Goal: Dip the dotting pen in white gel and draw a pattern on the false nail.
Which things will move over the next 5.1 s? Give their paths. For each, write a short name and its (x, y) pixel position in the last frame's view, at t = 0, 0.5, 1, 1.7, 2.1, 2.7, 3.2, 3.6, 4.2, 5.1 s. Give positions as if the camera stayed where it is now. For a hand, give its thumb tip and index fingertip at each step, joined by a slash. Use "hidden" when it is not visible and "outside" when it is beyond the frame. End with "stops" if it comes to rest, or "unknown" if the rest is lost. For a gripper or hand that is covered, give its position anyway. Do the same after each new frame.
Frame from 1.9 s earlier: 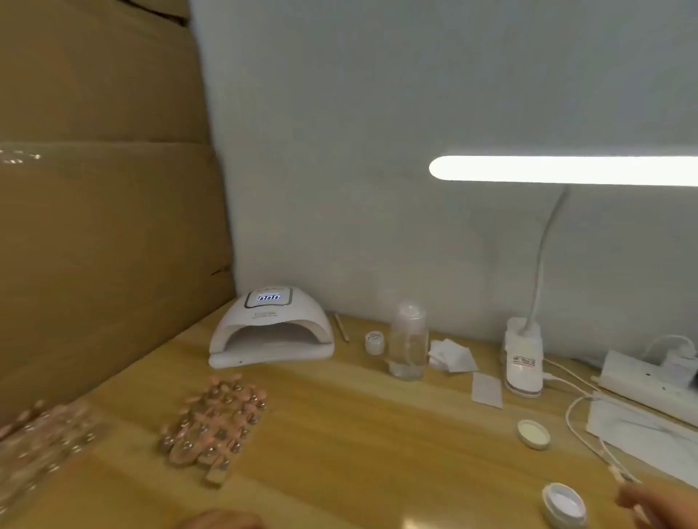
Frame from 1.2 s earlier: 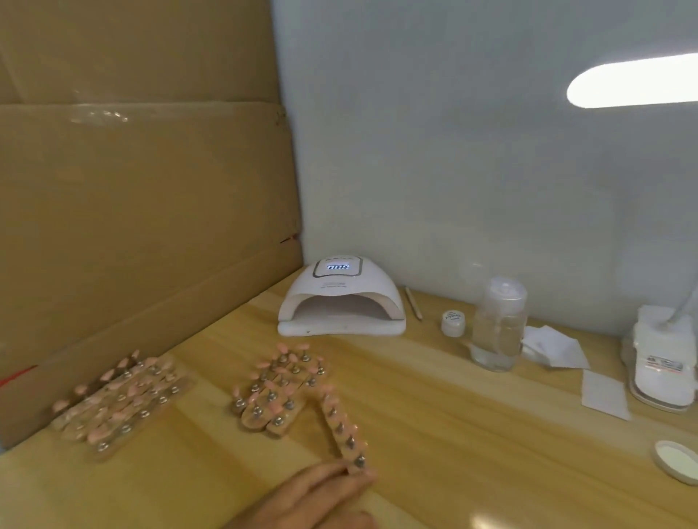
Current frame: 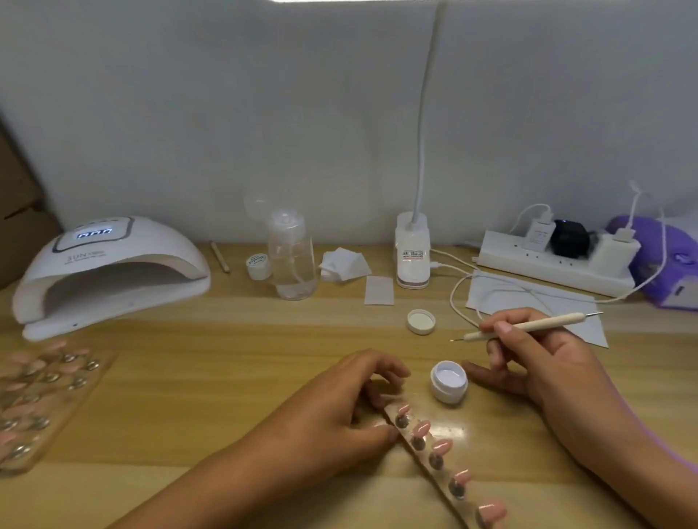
cream dotting pen: (527, 326) (531, 310) (499, 345) (505, 330) (503, 313) (463, 336) (491, 329) (563, 388) (540, 381) (533, 386)
wooden nail holder strip: (436, 467) (459, 474) (455, 489) stops
pink false nail on metal stand: (404, 412) (433, 420) (399, 371) (382, 371) (400, 379) (413, 394) (406, 372) (451, 418) (441, 414) (442, 421)
pink false nail on metal stand: (421, 431) (449, 442) (446, 452) stops
left hand: (399, 428)/(415, 379) (447, 446)/(438, 409) (399, 392)/(409, 389) (389, 390)/(394, 394) (406, 399)/(406, 396) (416, 414)/(414, 412) (411, 398)/(414, 381) (455, 448)/(447, 426) (446, 442)/(437, 424) (445, 444)/(440, 425)
right hand: (500, 327)/(478, 331) (508, 314)/(488, 309) (503, 357)/(479, 351) (494, 322)/(483, 335) (464, 331)/(449, 330) (432, 354)/(426, 359) (454, 344)/(442, 346) (482, 374)/(506, 376) (456, 363)/(495, 389) (461, 379)/(491, 395)

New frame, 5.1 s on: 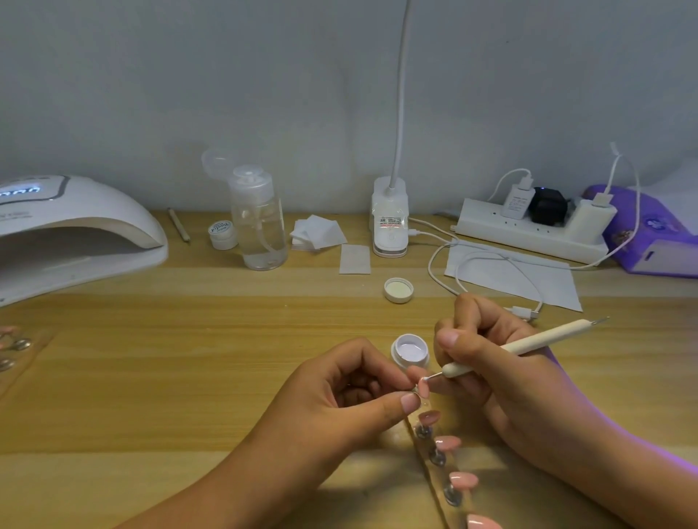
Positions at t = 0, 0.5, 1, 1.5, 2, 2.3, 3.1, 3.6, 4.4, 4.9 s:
cream dotting pen: (519, 347) (517, 346) (514, 346) (516, 344) (516, 345) (513, 346) (508, 310) (466, 307) (521, 321) (517, 346)
pink false nail on metal stand: (422, 388) (423, 387) (422, 391) (422, 389) (422, 389) (422, 390) (416, 378) (390, 351) (395, 351) (413, 373)
left hand: (425, 412)/(420, 392) (424, 411)/(419, 393) (422, 411)/(419, 394) (421, 409)/(419, 391) (420, 409)/(416, 394) (421, 411)/(418, 398) (415, 396)/(417, 382) (394, 370)/(399, 361) (403, 378)/(405, 355) (412, 391)/(410, 382)
right hand: (443, 343)/(475, 358) (446, 341)/(478, 360) (440, 343)/(477, 359) (431, 345)/(475, 358) (432, 336)/(479, 361) (432, 343)/(479, 361) (442, 313)/(424, 298) (426, 328)/(416, 329) (452, 311)/(474, 309) (451, 325)/(490, 350)

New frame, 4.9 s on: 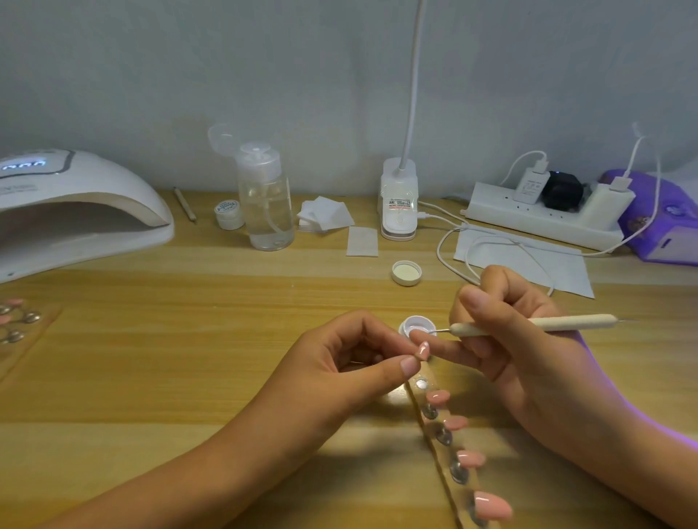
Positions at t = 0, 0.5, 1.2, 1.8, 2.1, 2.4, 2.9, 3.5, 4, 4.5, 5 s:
cream dotting pen: (532, 325) (528, 327) (525, 329) (524, 329) (523, 330) (524, 329) (523, 330) (526, 277) (471, 286) (463, 287) (550, 332)
pink false nail on metal stand: (423, 351) (422, 350) (421, 351) (421, 352) (421, 352) (422, 352) (421, 352) (423, 352) (411, 340) (407, 337) (419, 350)
left hand: (422, 369)/(420, 360) (419, 370)/(417, 362) (418, 372)/(417, 362) (419, 371)/(417, 361) (419, 371)/(417, 361) (418, 369)/(417, 360) (420, 371)/(416, 361) (422, 369)/(422, 360) (411, 360)/(415, 350) (409, 356)/(415, 348) (417, 366)/(425, 355)
right hand: (463, 303)/(503, 329) (441, 323)/(488, 333) (443, 316)/(480, 333) (447, 315)/(483, 334) (446, 317)/(483, 334) (444, 317)/(482, 333) (448, 316)/(483, 334) (467, 276)/(458, 254) (435, 313)/(419, 306) (431, 318)/(420, 314) (464, 316)/(488, 325)

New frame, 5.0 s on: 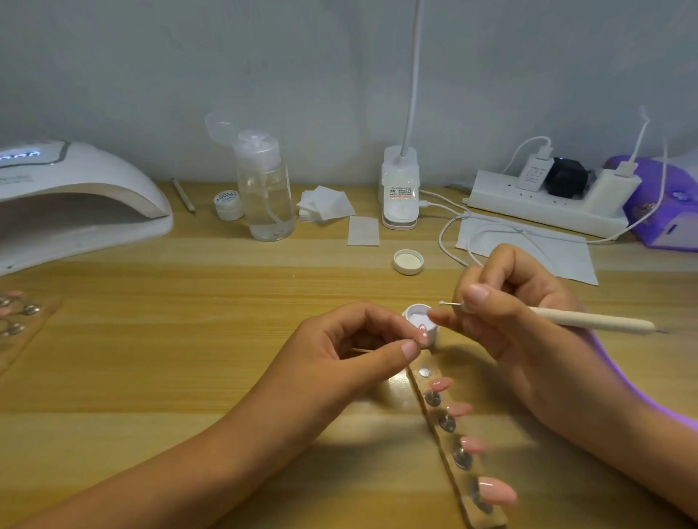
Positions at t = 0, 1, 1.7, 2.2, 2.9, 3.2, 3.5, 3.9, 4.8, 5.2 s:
cream dotting pen: (556, 316) (540, 321) (540, 321) (545, 317) (498, 247) (471, 263) (463, 271) (493, 255) (541, 313) (538, 316)
pink false nail on metal stand: (422, 337) (427, 341) (426, 341) (428, 341) (413, 322) (393, 298) (391, 300) (394, 303) (429, 340) (429, 340)
left hand: (420, 353)/(429, 341) (423, 360)/(427, 352) (423, 360)/(424, 352) (423, 357)/(424, 354) (408, 342)/(414, 331) (388, 326)/(396, 313) (393, 319)/(401, 306) (398, 325)/(406, 312) (425, 359)/(429, 353) (429, 362)/(430, 355)
right hand: (468, 302)/(492, 311) (450, 316)/(483, 324) (451, 314)/(484, 326) (461, 308)/(487, 319) (439, 275)/(429, 279) (424, 292)/(418, 297) (420, 299)/(414, 302) (437, 284)/(427, 290) (458, 313)/(489, 325) (455, 311)/(488, 324)

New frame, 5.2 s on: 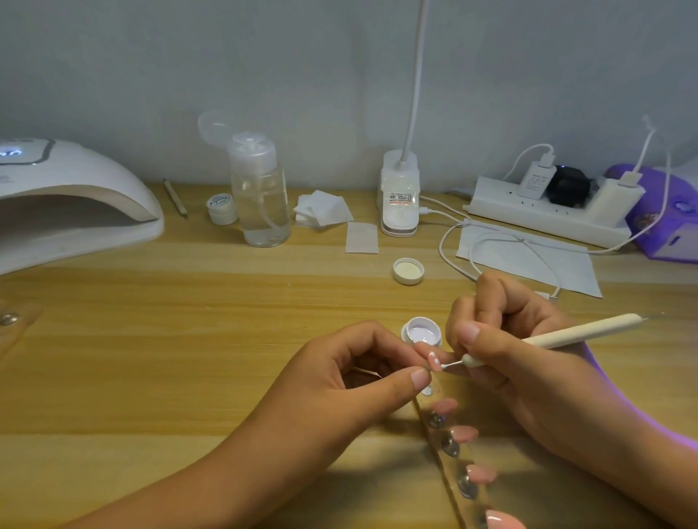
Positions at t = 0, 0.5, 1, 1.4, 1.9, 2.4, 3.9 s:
cream dotting pen: (552, 339) (549, 340) (548, 341) (548, 341) (565, 299) (538, 258) (468, 284)
pink false nail on metal stand: (434, 361) (433, 362) (433, 361) (433, 361) (431, 338) (430, 359) (431, 378)
pink false nail on metal stand: (444, 407) (444, 407) (444, 407) (444, 407) (444, 407) (444, 407) (405, 330)
left hand: (434, 386)/(434, 377) (434, 386)/(430, 374) (434, 382)/(434, 374) (431, 382)/(431, 374) (438, 369)/(433, 345) (434, 381)/(435, 373) (421, 363)/(415, 336)
right hand: (462, 331)/(497, 346) (458, 335)/(492, 346) (458, 335)/(491, 348) (453, 336)/(489, 348) (506, 270)/(492, 285) (479, 267)/(457, 257) (432, 297)/(423, 316)

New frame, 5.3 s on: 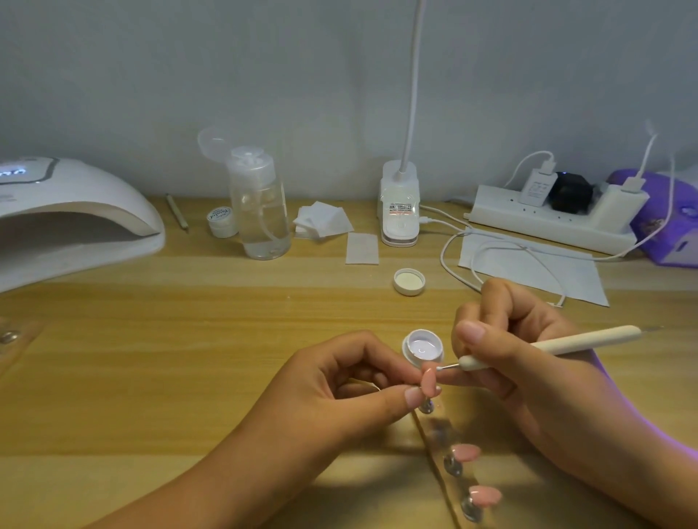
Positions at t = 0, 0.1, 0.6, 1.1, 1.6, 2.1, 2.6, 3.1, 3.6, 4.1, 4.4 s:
cream dotting pen: (550, 347) (549, 348) (545, 350) (542, 350) (542, 351) (540, 345) (529, 295) (486, 302) (556, 317) (551, 348) (545, 353)
pink false nail on metal stand: (429, 382) (428, 381) (427, 383) (427, 383) (426, 384) (426, 384) (406, 348) (397, 343) (411, 357) (422, 371) (423, 374)
left hand: (438, 411)/(429, 393) (429, 407)/(429, 394) (431, 406)/(428, 391) (427, 404)/(427, 391) (428, 403)/(427, 391) (429, 403)/(425, 397) (411, 376)/(410, 360) (409, 371)/(408, 355) (412, 382)/(416, 366) (422, 393)/(426, 385) (425, 396)/(423, 386)
right hand: (469, 340)/(497, 355) (456, 347)/(498, 355) (459, 339)/(494, 356) (459, 342)/(489, 353) (452, 349)/(489, 356) (469, 339)/(489, 351) (457, 301)/(434, 295) (434, 321)/(425, 331) (482, 319)/(496, 311) (462, 346)/(502, 354) (464, 346)/(493, 357)

